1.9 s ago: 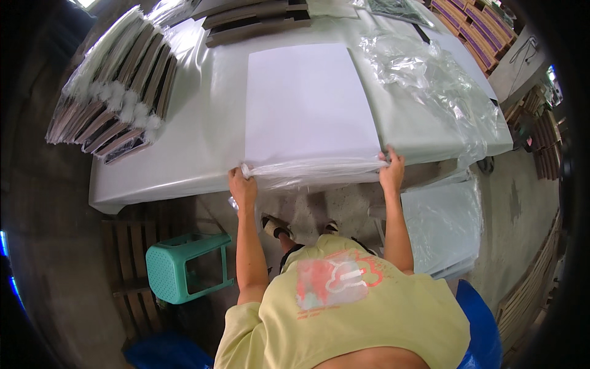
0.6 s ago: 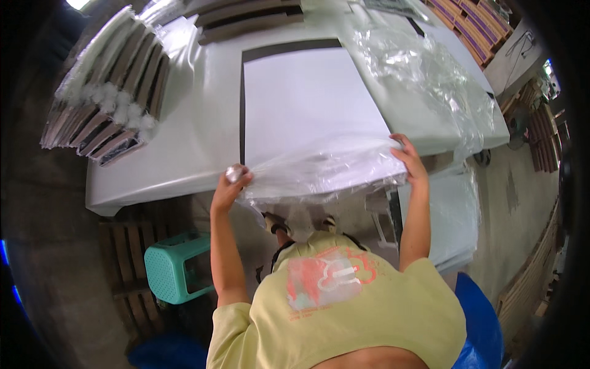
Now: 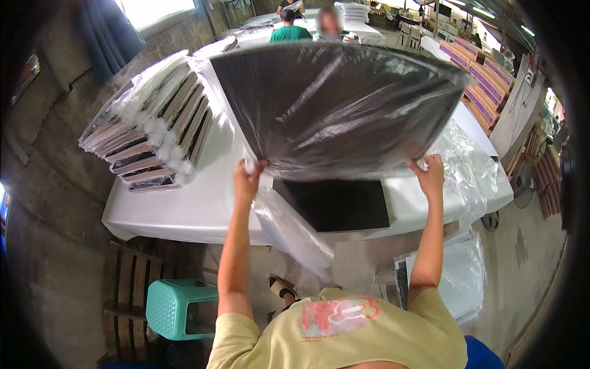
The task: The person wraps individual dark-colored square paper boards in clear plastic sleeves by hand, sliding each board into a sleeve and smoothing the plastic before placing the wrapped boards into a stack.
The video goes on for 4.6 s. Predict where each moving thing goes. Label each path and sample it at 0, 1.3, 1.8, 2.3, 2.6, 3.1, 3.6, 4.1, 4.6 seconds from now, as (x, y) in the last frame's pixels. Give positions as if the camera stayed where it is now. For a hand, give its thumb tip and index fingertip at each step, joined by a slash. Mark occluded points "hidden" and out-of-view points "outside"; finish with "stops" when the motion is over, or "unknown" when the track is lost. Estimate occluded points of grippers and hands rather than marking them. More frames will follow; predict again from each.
black-and-white paper board: (341, 115) (382, 222) (387, 227) (391, 232) (462, 275) (442, 293) (448, 288) stops
clear plastic sleeve: (341, 113) (380, 220) (387, 227) (391, 232) (462, 275) (442, 293) (448, 288) stops
clear plastic sleeve: hidden hidden hidden hidden hidden hidden hidden (314, 233) (299, 228)
bunch of clear plastic sleeves: (293, 231) (281, 298) (288, 283) (293, 293) (300, 297) (322, 280) (329, 257) (306, 246) (298, 250)
left hand: (266, 159)/(262, 157) (256, 291)/(247, 288) (300, 237)/(291, 236) (295, 277)/(294, 278) (303, 278)/(303, 275) (321, 262)/(321, 258) (305, 222)/(314, 204) (307, 232)/(306, 229) (293, 227)/(293, 224)
right hand: (414, 165)/(426, 157) (418, 291)/(419, 290) (400, 318)/(401, 315) (414, 291)/(420, 279) (437, 337)/(441, 333) (423, 331)/(425, 333) (350, 251)/(356, 233) (321, 217)/(322, 219) (307, 213)/(306, 204)

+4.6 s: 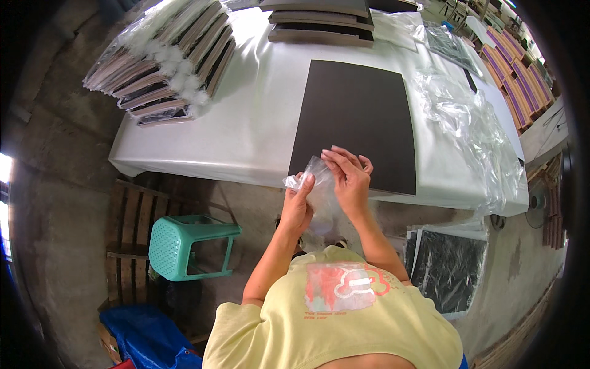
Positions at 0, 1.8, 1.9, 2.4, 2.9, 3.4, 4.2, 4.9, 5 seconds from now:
black-and-white paper board: (355, 122) (355, 122) (355, 122) (355, 122) (355, 122) (355, 122) (356, 149) (353, 143) (353, 143)
clear plastic sleeve: (320, 180) (355, 227) (323, 224) (323, 220) (308, 216) (338, 222) (342, 223) (338, 212) (337, 214)
bunch of clear plastic sleeves: (315, 205) (269, 249) (260, 248) (199, 239) (252, 237) (286, 234) (308, 239) (299, 229) (298, 231)
left hand: (314, 178)/(312, 173) (241, 203)/(262, 178) (224, 199)/(242, 174) (246, 197)/(257, 181) (218, 190)/(230, 170) (265, 216)/(266, 202) (268, 212)/(276, 197) (276, 191)/(279, 186) (276, 196)/(276, 192)
right hand: (331, 163)/(332, 153) (450, 208)/(436, 174) (427, 222)/(410, 187) (448, 210)/(438, 168) (376, 232)/(366, 219) (408, 226)/(410, 216) (412, 224)/(415, 213) (408, 217)/(410, 216) (408, 215)/(410, 214)

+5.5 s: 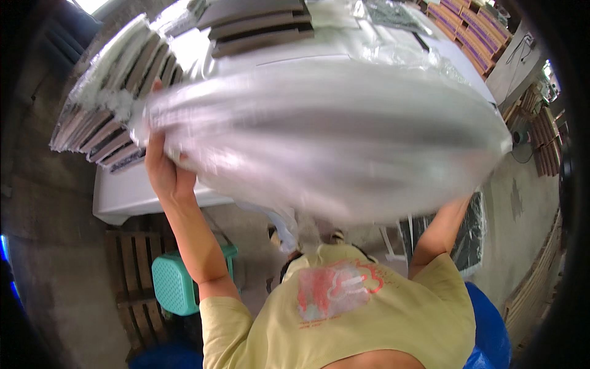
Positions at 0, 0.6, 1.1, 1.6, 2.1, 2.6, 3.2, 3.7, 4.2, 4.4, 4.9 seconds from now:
black-and-white paper board: (332, 129) (327, 24) (320, 167) (326, 174) (309, 179) (312, 187) (331, 168) (462, 216) (445, 227) (452, 230) (452, 230)
clear plastic sleeve: (327, 138) outside (318, 113) (321, 141) (304, 173) (308, 182) (329, 168) (462, 216) (445, 227) (452, 230) (452, 230)
bunch of clear plastic sleeves: (281, 221) (255, 172) (237, 240) (260, 276) (262, 279) (252, 274) (269, 269) (284, 267) (318, 241) (327, 237) (314, 218)
left hand: (164, 120)/(163, 96) (207, 40)/(192, 40) (259, 150)/(245, 140) (248, 194)/(241, 184) (248, 266)/(248, 262) (262, 282)/(258, 281) (253, 230)/(243, 226) (286, 242)/(281, 244) (307, 195)/(310, 198) (308, 182)/(321, 179) (311, 185)/(317, 185)
right hand: (473, 138)/(463, 128) (458, 56)/(479, 49) (393, 126)/(399, 129) (399, 171)/(402, 173) (402, 224)/(412, 211) (401, 195)/(400, 190) (397, 191)/(398, 184) (447, 275)/(452, 273) (440, 259)/(448, 262) (391, 210)/(396, 201) (336, 176)/(334, 184)

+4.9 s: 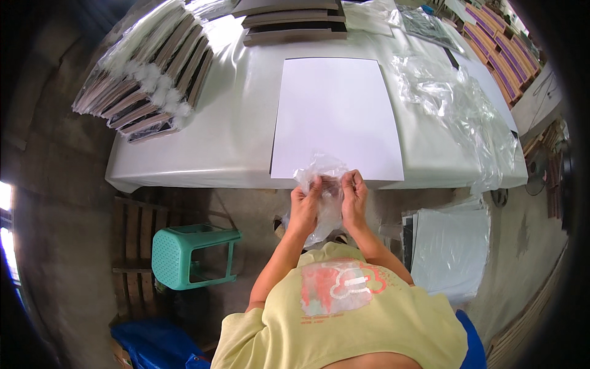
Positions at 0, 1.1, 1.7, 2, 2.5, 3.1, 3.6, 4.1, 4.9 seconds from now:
black-and-white paper board: (336, 116) (336, 116) (336, 116) (336, 116) (336, 116) (336, 116) (336, 116) (338, 120) (334, 156)
clear plastic sleeve: (327, 189) (336, 186) (309, 211) (380, 206) (377, 211) (392, 205) (325, 202) (331, 187) (332, 223)
bunch of clear plastic sleeves: (318, 212) (269, 206) hidden hidden hidden (299, 238) (282, 238) (277, 228) (273, 227)
left hand: (320, 179)/(327, 181) (335, 164)/(335, 161) (219, 170)/(222, 158) (234, 182)/(268, 171) (261, 198)/(276, 185) (291, 242)/(308, 219) (235, 209)/(261, 196) (272, 185)/(265, 176) (258, 222)/(260, 219)
right hand: (346, 175)/(343, 183) (354, 149)/(356, 156) (393, 261)/(379, 252) (427, 253)/(411, 242) (435, 235)/(420, 218) (487, 186)/(481, 156) (400, 216)/(395, 192) (397, 187)/(403, 182) (403, 223)/(403, 213)

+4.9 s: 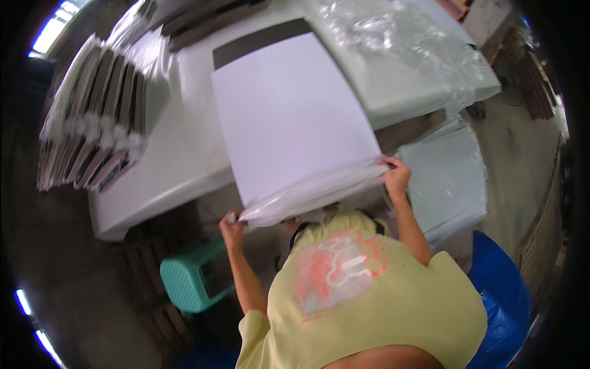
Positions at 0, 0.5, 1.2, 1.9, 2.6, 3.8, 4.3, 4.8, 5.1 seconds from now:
black-and-white paper board: (293, 125) (292, 119) (300, 118) (263, 10) (307, 159) (304, 134) (355, 119) (442, 179) (442, 177)
clear plastic sleeve: (313, 192) (302, 187) (305, 162) outside (274, 106) (306, 129) (356, 118) (442, 179) (442, 177)
bunch of clear plastic sleeves: (257, 217) (254, 218) (211, 174) (266, 156) (255, 246) (262, 246) (261, 235) (294, 225) (284, 206)
left hand: (242, 218)/(243, 214) (239, 204)/(233, 199) (224, 173)/(222, 168) (196, 102)/(190, 101) (245, 168)/(232, 168) (243, 232)/(240, 233) (275, 229)/(271, 237) (298, 181)/(297, 190) (249, 148)/(275, 152)
right hand: (387, 167)/(383, 157) (383, 163)/(388, 154) (383, 133)/(381, 123) (381, 50)/(393, 35) (341, 127)/(359, 98) (417, 192)/(418, 183) (408, 175)/(409, 174) (441, 227)/(442, 232) (449, 200)/(455, 204)

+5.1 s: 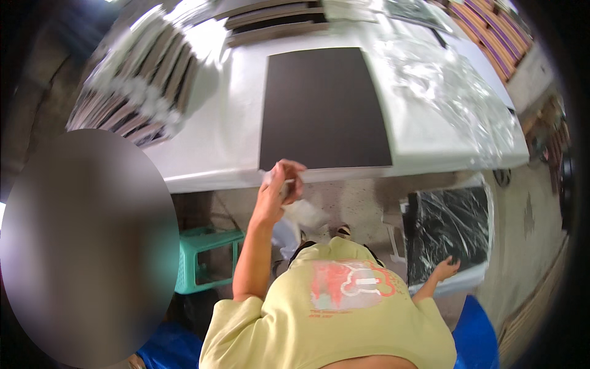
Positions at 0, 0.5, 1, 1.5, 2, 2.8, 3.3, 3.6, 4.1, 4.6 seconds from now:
clear plastic sleeve: hidden (286, 182) (284, 180) (284, 209) (314, 181) (293, 205) (269, 216) (332, 192) (315, 190) (293, 203)
bunch of clear plastic sleeves: (295, 221) (294, 222) (281, 201) (218, 232) (302, 207) (190, 184) (214, 204) (230, 217) (258, 238) (267, 234)
left hand: (277, 161)/(299, 171) (280, 174)/(293, 156) (262, 176)/(262, 172) (178, 223)/(175, 227) (315, 157)/(313, 151) (180, 183)/(198, 159) (191, 230)/(195, 191) (251, 206)/(258, 198) (248, 228)/(260, 198) (196, 209)/(217, 177)
right hand: (451, 254)/(456, 259) (292, 173)/(295, 173) (284, 160)/(287, 162) (352, 155)/(356, 148) (325, 142)/(331, 145) (403, 242)/(366, 235) (383, 196)/(364, 157) (386, 184)/(373, 142) (412, 151)/(403, 152) (367, 222)/(364, 221)

